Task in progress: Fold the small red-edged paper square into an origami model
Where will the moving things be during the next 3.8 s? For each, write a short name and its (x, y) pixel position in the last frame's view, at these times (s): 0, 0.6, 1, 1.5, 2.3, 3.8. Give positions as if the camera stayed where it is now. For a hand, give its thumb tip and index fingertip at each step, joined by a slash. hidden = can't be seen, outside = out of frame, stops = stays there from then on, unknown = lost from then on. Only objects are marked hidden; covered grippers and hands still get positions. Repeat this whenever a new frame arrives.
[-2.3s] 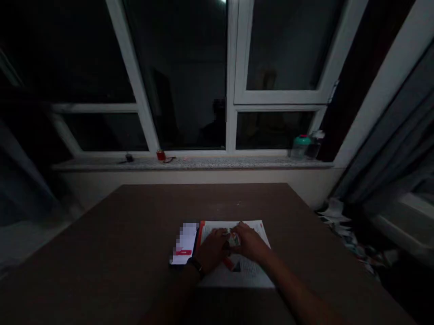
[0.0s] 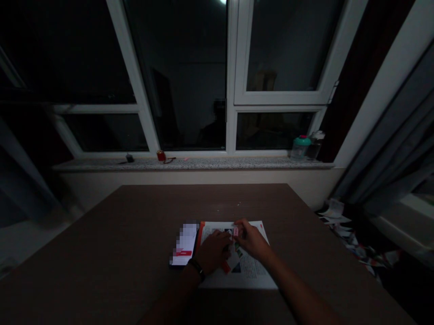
right hand: (237, 238)/(235, 227) (237, 238)/(235, 239) (236, 235)/(234, 238) (236, 227)/(234, 230) (238, 242)/(238, 243) (237, 250)/(240, 248)

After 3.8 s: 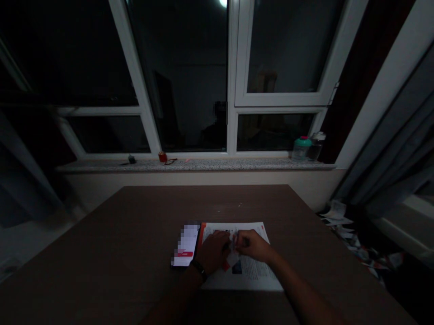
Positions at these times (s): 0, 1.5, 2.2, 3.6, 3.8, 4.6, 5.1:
small red-edged printed paper square: (232, 255) (236, 251) (235, 252) (233, 252) (232, 252) (229, 241) (229, 242)
small pink and white eraser: (235, 238) (242, 234) (237, 235) (241, 232) (241, 232) (243, 239) hidden
left hand: (228, 251)/(232, 245) (229, 256)/(239, 240) (230, 256)/(237, 248) (232, 258)/(238, 250) (227, 256)/(238, 250) (226, 252)/(238, 258) (216, 242)/(225, 242)
right hand: (239, 251)/(241, 249) (244, 236)/(241, 236) (240, 241)/(240, 243) (243, 236)/(238, 234) (244, 235)/(238, 234) (242, 243)/(235, 241) (243, 245)/(238, 248)

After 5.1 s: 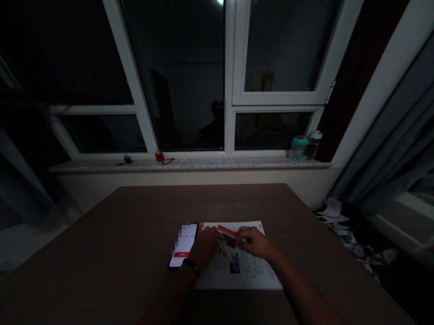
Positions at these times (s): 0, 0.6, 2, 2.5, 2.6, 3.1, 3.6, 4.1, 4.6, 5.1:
small red-edged printed paper square: (227, 242) (228, 238) (229, 237) (229, 237) (229, 237) (227, 235) (231, 235) stops
left hand: (214, 242)/(222, 242) (227, 258)/(228, 239) (224, 248)/(228, 241) (224, 243)/(229, 241) (224, 241)/(228, 241) (223, 239)/(226, 240) (229, 249)/(233, 248) (232, 258)/(237, 252) (231, 257)/(235, 251) (232, 262)/(235, 254)
right hand: (240, 244)/(235, 248) (237, 243)/(234, 242) (236, 245)/(232, 241) (238, 235)/(238, 238) (238, 236)/(239, 239) (237, 238)/(233, 236) (238, 235)/(234, 232) (238, 237)/(235, 233) (238, 238)/(233, 236) (237, 239)/(232, 236)

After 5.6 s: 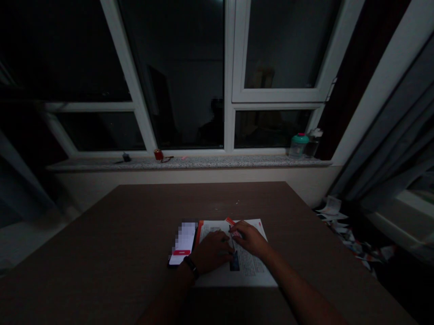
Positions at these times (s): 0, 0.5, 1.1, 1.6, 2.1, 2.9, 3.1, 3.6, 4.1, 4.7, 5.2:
left hand: (231, 260)/(232, 254) (231, 258)/(234, 248) (231, 259)/(236, 247) (230, 258)/(235, 244) (230, 259)/(236, 244) (225, 253)/(232, 238) (225, 253)/(232, 237) (225, 254)/(231, 239) (227, 259)/(234, 241) (229, 270)/(236, 252) (230, 275)/(236, 253)

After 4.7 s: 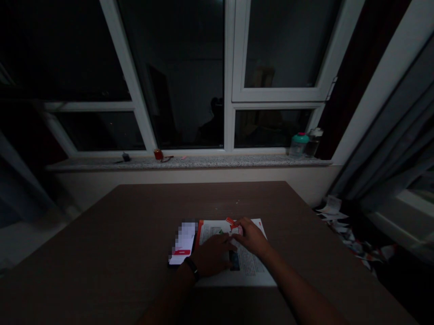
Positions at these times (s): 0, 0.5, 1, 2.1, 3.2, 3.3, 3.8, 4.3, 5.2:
left hand: (230, 270)/(237, 251) (231, 275)/(236, 253) (233, 279)/(238, 249) (232, 272)/(237, 252) (232, 269)/(235, 252) (231, 270)/(237, 249) (229, 271)/(236, 248) (231, 269)/(233, 242) (234, 273)/(236, 251)

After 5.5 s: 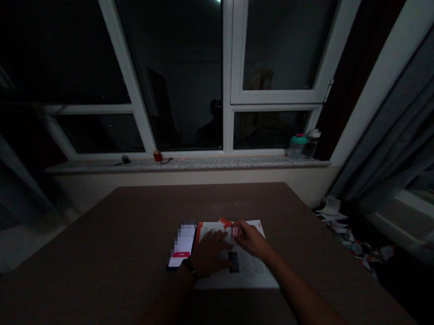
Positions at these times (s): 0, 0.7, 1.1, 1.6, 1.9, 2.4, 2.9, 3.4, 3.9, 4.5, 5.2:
small red-edged printed paper square: (226, 231) (226, 230) (226, 231) (226, 230) (225, 230) (225, 230) (228, 236) (229, 237) (228, 239) (229, 240) (225, 233)
left hand: (231, 268)/(233, 248) (231, 272)/(233, 249) (229, 268)/(233, 251) (229, 267)/(235, 246) (229, 268)/(233, 250) (229, 266)/(232, 250) (230, 263)/(234, 251) (229, 262)/(231, 252) (229, 257)/(229, 254) (228, 261)/(229, 252) (224, 256)/(231, 241)
right hand: (237, 238)/(233, 229) (235, 232)/(233, 231) (236, 237)/(233, 229) (236, 242)/(235, 243) (235, 239)/(236, 245) (236, 232)/(235, 235) (237, 241)/(236, 244) (238, 231)/(238, 234) (236, 241)/(237, 244) (240, 230)/(239, 234) (236, 246)/(239, 246)

